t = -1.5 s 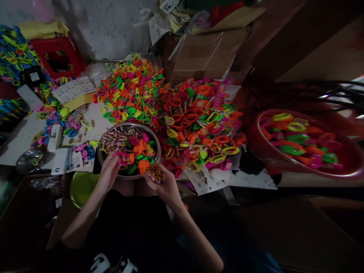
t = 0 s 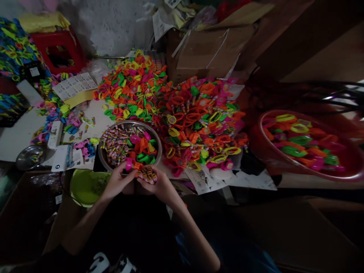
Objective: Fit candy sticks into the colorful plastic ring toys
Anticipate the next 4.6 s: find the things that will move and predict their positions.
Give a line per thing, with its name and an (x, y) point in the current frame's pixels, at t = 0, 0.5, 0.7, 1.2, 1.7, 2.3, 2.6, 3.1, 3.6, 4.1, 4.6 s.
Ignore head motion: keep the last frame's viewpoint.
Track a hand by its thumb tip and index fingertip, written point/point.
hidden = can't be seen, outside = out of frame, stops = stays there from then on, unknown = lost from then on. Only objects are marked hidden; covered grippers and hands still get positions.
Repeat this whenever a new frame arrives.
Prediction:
bunch of wrapped candy sticks: (148, 176) (154, 180) (151, 182) (148, 186) (148, 185) (211, 143) (170, 168) (153, 181) (154, 181) (151, 182) (155, 183)
pink plastic ring toy: (129, 165) (128, 165) (130, 166) (133, 171) (136, 174) (117, 174) (131, 174) (134, 175) (135, 178) stops
orange plastic ring toy: (137, 168) (133, 173) (135, 171) (138, 177) hidden hidden hidden hidden hidden hidden hidden
left hand: (137, 171)/(137, 167) (135, 174)/(135, 168) (136, 176)/(138, 171) (137, 178)/(137, 176) (138, 180)/(141, 179) (123, 175)/(120, 170) (135, 177)/(134, 172) (138, 179)/(139, 172) (137, 181)/(140, 175) stops
right hand: (139, 179)/(142, 173) (150, 182)/(147, 173) (152, 184)/(146, 175) (152, 187)/(147, 182) (150, 188)/(149, 184) (201, 146)/(205, 141) (168, 171)/(164, 161) (151, 185)/(145, 176) (147, 186)/(146, 180) (143, 186)/(143, 180) (143, 184)/(146, 182)

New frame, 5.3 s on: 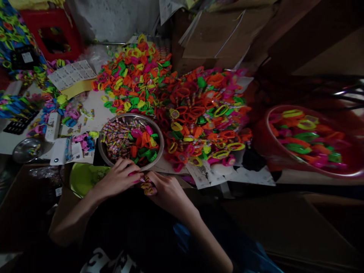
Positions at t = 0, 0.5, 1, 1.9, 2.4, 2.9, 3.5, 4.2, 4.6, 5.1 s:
bunch of wrapped candy sticks: (148, 186) (152, 182) (154, 188) (178, 178) (190, 173) (222, 150) (154, 152) (157, 142) (167, 151) (169, 155)
pink plastic ring toy: hidden hidden hidden hidden hidden hidden (135, 130) (134, 141) (141, 148) (135, 152)
orange plastic ring toy: hidden hidden hidden hidden hidden hidden hidden (144, 138) (148, 145) (142, 151)
left hand: (139, 180)/(142, 176) (143, 181)/(143, 175) (147, 182)/(145, 181) unknown
right hand: (148, 187)/(148, 185) (153, 185)/(148, 179) (157, 190)/(154, 189) (166, 162)/(168, 159) (180, 182)/(187, 179) (202, 160)/(210, 155) (147, 152)/(149, 151) (148, 141)/(151, 140) (153, 148)/(157, 149) (157, 154)/(160, 152)

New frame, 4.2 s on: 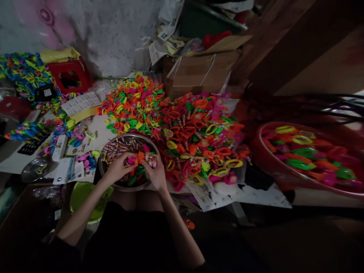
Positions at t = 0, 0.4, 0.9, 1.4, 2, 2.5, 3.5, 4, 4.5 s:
bunch of wrapped candy sticks: (152, 161) (159, 169) (162, 174) (155, 189) (154, 190) (153, 192) (153, 196) (152, 198) (156, 204)
pink plastic ring toy: (131, 160) (136, 166) (131, 170) (132, 178) hidden hidden (143, 177) (135, 179) (138, 185)
orange plastic ring toy: (140, 157) (143, 163) (137, 170) (136, 180) (135, 186) (138, 189) (141, 189) (143, 193) (147, 197)
left hand: (136, 164)/(136, 157) (141, 172)/(140, 162) (138, 174)/(138, 166) (139, 183)/(138, 173) (141, 189)/(137, 185) (142, 190)/(139, 189) (143, 193)/(150, 182) (141, 195)/(147, 187) (145, 201)/(143, 202)
right hand: (143, 160)/(147, 159) (146, 167)/(151, 167) (150, 172)/(154, 170) (152, 190)/(144, 182) (150, 192)/(146, 187) (150, 193)/(146, 187) (153, 198)/(148, 191) (152, 199)/(150, 197) (156, 205)/(151, 201)

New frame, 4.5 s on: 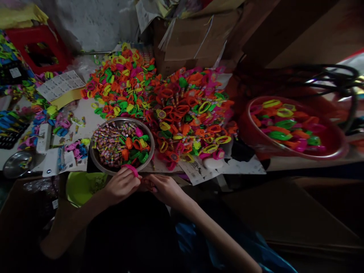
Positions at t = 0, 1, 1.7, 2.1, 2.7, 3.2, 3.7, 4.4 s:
bunch of wrapped candy sticks: (150, 186) (155, 181) (163, 153) (161, 160) (145, 177) (144, 179) stops
pink plastic ring toy: (131, 170) hidden hidden (120, 163) (129, 170) (129, 172) (128, 171) (133, 173)
left hand: (139, 184)/(138, 186) (141, 180)/(140, 167) (119, 165)/(121, 163) (120, 165)/(123, 158) (134, 174)/(136, 163) (133, 176)/(137, 161) (133, 172)/(137, 160) (137, 175)/(137, 164)
right hand: (151, 186)/(145, 184) (152, 183)/(150, 180) (160, 152)/(162, 151) (158, 159)/(158, 156) (140, 177)/(136, 171) (143, 178)/(137, 175) (146, 178)/(138, 175) (146, 179)/(139, 178)

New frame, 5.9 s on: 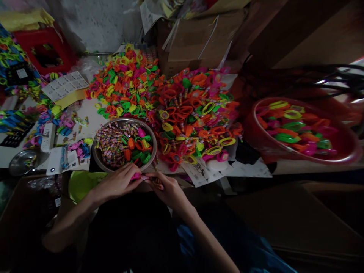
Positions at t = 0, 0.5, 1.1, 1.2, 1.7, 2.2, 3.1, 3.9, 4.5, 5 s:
bunch of wrapped candy sticks: (156, 183) (156, 185) (163, 181) (171, 175) (171, 159) (156, 167) (147, 178) (149, 187) (152, 175) (154, 165)
pink plastic ring toy: (136, 176) (137, 179) (144, 181) (154, 176) hidden hidden hidden hidden hidden hidden
orange plastic ring toy: (127, 155) (127, 155) (127, 155) (127, 153) (126, 153) (134, 167) (135, 174) (139, 185) (170, 160) hidden
left hand: (142, 179)/(140, 175) (141, 182)/(140, 179) (136, 169)/(132, 159) (129, 159)/(123, 154) (127, 155)/(124, 156) (141, 171)/(136, 169) (137, 175)/(135, 174) (140, 191)/(143, 182) (132, 149)/(129, 147) (134, 155)/(132, 155)
right hand: (148, 182)/(145, 177) (147, 183)/(146, 179) (154, 182)/(155, 182) (163, 176)/(166, 177) (160, 158)/(166, 159) (149, 172)/(151, 172) (142, 179)/(140, 174) (145, 192)/(144, 190) (166, 160)/(164, 157) (149, 167)/(148, 160)

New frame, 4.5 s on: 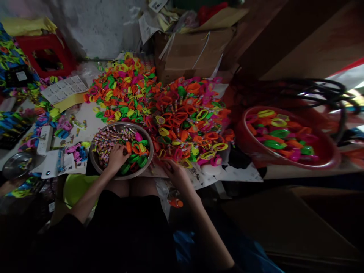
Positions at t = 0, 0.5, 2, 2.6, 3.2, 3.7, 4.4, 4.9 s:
bunch of wrapped candy sticks: (149, 179) (151, 169) (150, 179) (147, 180) (148, 183) (147, 188) (186, 162) (155, 169)
orange plastic ring toy: (129, 148) (131, 153) (135, 180) (130, 178) (131, 184) (132, 190) hidden hidden
left hand: (130, 153)/(126, 151) (132, 158)/(130, 159) (140, 180)/(138, 173) (137, 180)/(133, 172) (140, 187)/(133, 181) (138, 187)/(133, 186) (121, 147)/(123, 145) (134, 159)/(128, 157)
right hand: (163, 165)/(161, 161) (146, 171)/(145, 164) (142, 179)/(147, 184) (140, 183)/(138, 179) (141, 187)/(139, 182) (141, 189)/(137, 183) (179, 159)/(178, 154) (149, 169)/(147, 163)

